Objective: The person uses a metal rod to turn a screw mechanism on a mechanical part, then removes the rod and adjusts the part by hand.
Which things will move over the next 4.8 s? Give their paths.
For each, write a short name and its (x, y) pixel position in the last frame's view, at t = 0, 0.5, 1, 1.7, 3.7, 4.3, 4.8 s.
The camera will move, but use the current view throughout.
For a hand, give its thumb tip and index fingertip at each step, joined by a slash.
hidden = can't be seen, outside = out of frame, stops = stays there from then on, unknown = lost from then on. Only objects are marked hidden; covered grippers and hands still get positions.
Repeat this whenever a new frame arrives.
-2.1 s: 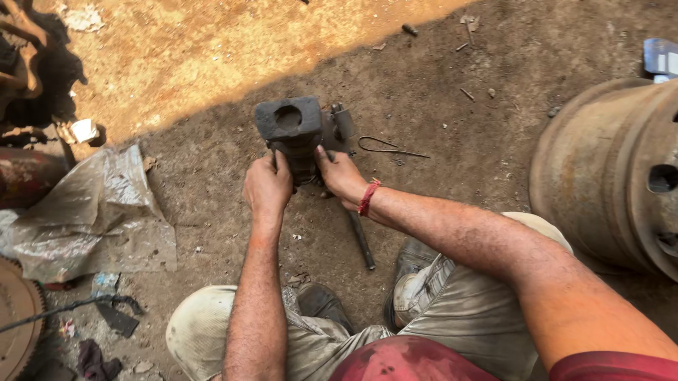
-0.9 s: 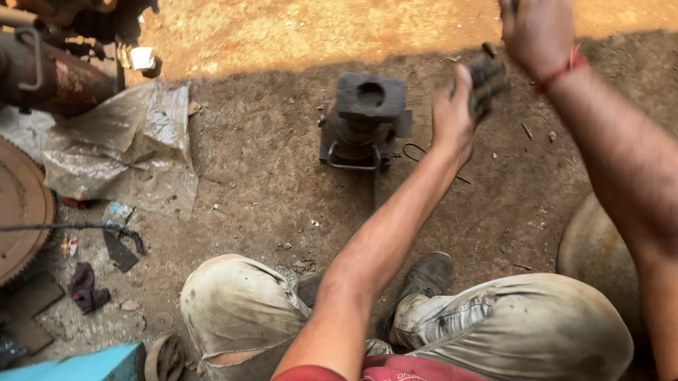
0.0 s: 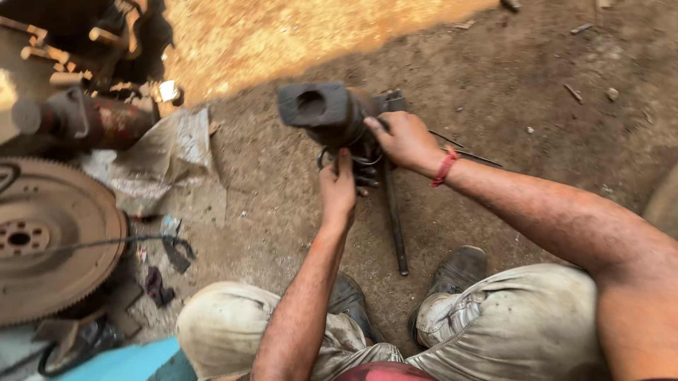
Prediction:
hydraulic bottle jack: (337, 120) (337, 120) (337, 120) (337, 120) (337, 120) (382, 127) (362, 134)
U-shaped bent wire: (366, 162) (371, 159) (366, 170) (358, 187) hidden hidden (487, 201)
left hand: (342, 152)/(359, 165) (353, 151)/(371, 160) (436, 148)/(437, 144) (340, 163)/(349, 177) (460, 140)/(477, 142) (365, 156)/(335, 115) (367, 152)/(337, 117)
right hand: (364, 122)/(378, 133) (370, 120)/(384, 132) (371, 24)/(384, 20) (370, 158)/(373, 174) unknown

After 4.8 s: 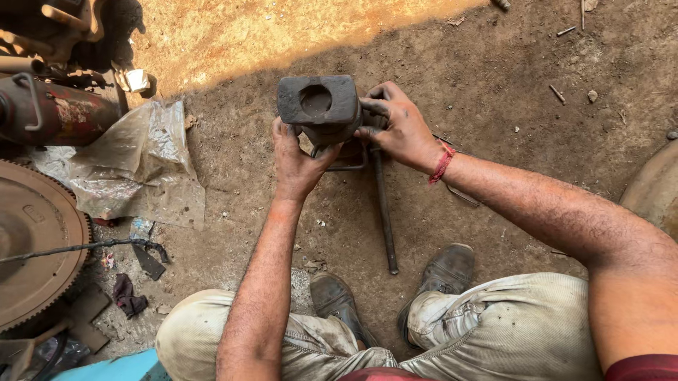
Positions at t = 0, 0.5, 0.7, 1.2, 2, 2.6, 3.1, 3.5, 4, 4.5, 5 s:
hydraulic bottle jack: (326, 120) (340, 112) (338, 113) (328, 115) (327, 114) (334, 110) (338, 111) (330, 110) (325, 114) (323, 112) (334, 113)
left hand: (340, 142)/(307, 107) (344, 140)/(308, 100) (342, 141)/(311, 100) (342, 140)/(316, 105) (344, 144)/(304, 102) (347, 140)/(310, 95) (349, 136)/(313, 98) (355, 131)/(308, 99) (353, 139)/(310, 100) (351, 135)/(314, 108) (351, 133)/(317, 110)
right hand: (356, 138)/(354, 103) (360, 133)/(361, 96) (358, 130)/(358, 94) (354, 138)/(355, 69) (370, 97)/(360, 58) (373, 89)/(367, 53) (367, 86)/(362, 50) (367, 89)/(360, 63) stops

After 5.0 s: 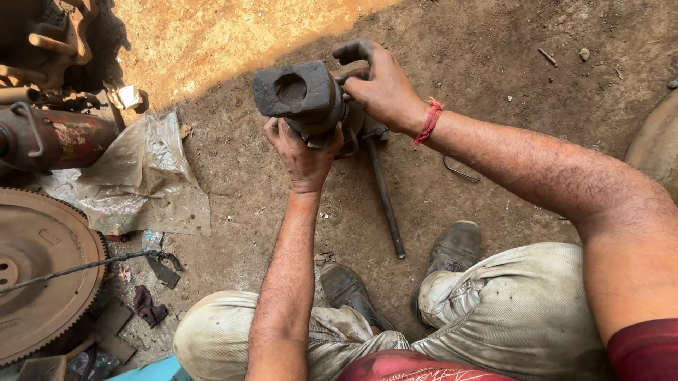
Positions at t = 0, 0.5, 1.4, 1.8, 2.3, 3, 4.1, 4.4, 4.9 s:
hydraulic bottle jack: (312, 106) (316, 106) (324, 104) (318, 108) (318, 114) (313, 110) (319, 127) (357, 124) (377, 109)
left hand: (338, 124)/(299, 104) (343, 126)/(289, 102) (302, 130)/(270, 90) (300, 139)/(269, 111) (333, 145)/(297, 105) (335, 139)/(310, 102) (313, 162)/(289, 124) (307, 132)/(299, 114) (337, 119)/(337, 95)
right hand: (349, 80)/(341, 51) (347, 119)/(334, 78) (332, 139)/(325, 77) (342, 136)/(315, 84) (351, 159)/(323, 83) (345, 136)/(321, 82) (393, 145)/(394, 120) (348, 160)/(354, 113) (352, 146)/(380, 106)

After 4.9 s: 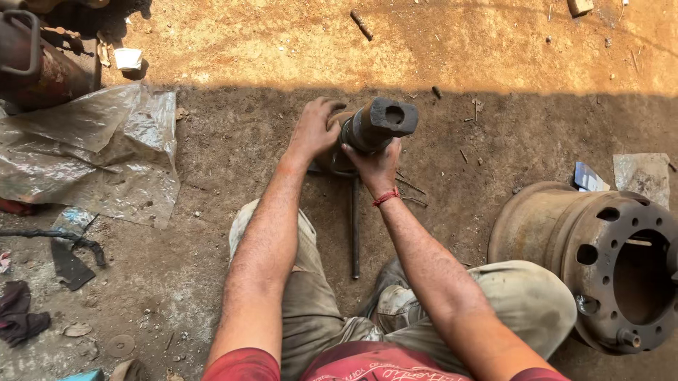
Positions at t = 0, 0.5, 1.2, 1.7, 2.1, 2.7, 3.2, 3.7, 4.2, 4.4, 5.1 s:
hydraulic bottle jack: (362, 131) (364, 139) (342, 127) stops
U-shaped bent wire: (415, 201) (415, 201) (407, 205) (429, 203) (365, 200) (327, 152) (324, 147) (321, 146) (325, 146) (332, 148) (323, 155)
left hand: (337, 124)/(342, 107) (326, 145)/(344, 111) (309, 145)/(302, 135) (344, 193)/(330, 199) (356, 178)/(351, 190) (318, 129)/(310, 136) (325, 117)/(314, 124) (318, 117)/(311, 125) (319, 119)/(312, 132) (326, 118)/(316, 129) (316, 119)/(307, 134)
right hand: (347, 148)/(379, 123) (343, 153)/(362, 130) (404, 204)/(415, 209) (424, 196)/(420, 205) (348, 213)/(360, 208) (335, 146)/(328, 152) (337, 143)/(328, 148) (333, 141)/(325, 147) (339, 141)/(327, 144) (345, 143)/(332, 144) (345, 139)/(330, 139)

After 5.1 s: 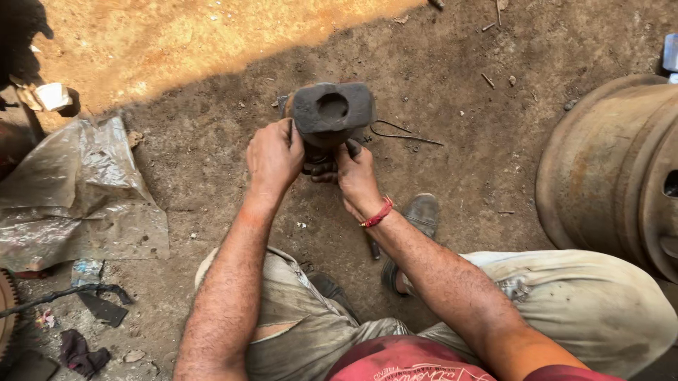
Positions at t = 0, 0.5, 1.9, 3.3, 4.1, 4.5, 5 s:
hydraulic bottle jack: (326, 122) (326, 122) (326, 122) (287, 109) (295, 110) stops
U-shaped bent wire: (318, 161) (302, 146) hidden (512, 21) stops
left hand: (295, 121)/(292, 140) (281, 116)/(278, 115) (396, 86)/(399, 81) (317, 128)/(288, 81) (325, 128)/(289, 85) (324, 127)/(284, 92) (320, 142)/(278, 99)
right hand: (337, 136)/(320, 140) (306, 146)/(292, 144) (346, 47)/(337, 43) (326, 125)/(313, 77) (340, 115)/(305, 56) (336, 84)/(309, 39) (331, 82)/(317, 55)

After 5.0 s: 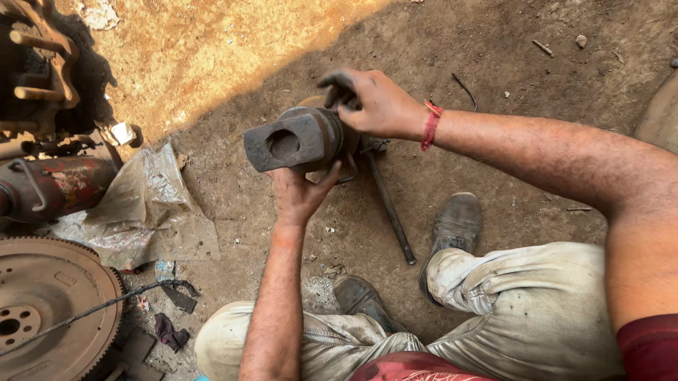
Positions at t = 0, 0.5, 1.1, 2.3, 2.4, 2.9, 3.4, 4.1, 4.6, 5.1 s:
hydraulic bottle jack: (307, 140) (304, 138) (303, 138) (331, 127) (334, 123) (336, 129) (318, 133) (313, 138) (304, 140) (307, 139)
left hand: (341, 164)/(291, 130) (329, 159)/(300, 129) (328, 161)/(303, 134) (333, 161)/(293, 110) (334, 160)/(296, 109) (337, 161)/(310, 119) (332, 162)/(309, 125) (333, 164)/(299, 128) (331, 157)/(302, 109) (339, 153)/(299, 112)
right hand: (341, 105)/(323, 79) (333, 123)/(326, 101) (337, 108)/(329, 94) (343, 154)/(312, 108) (345, 154)/(316, 106) (344, 158)/(315, 105) (339, 155)/(308, 101) (342, 160)/(310, 92) (347, 157)/(323, 103) (344, 164)/(312, 94)

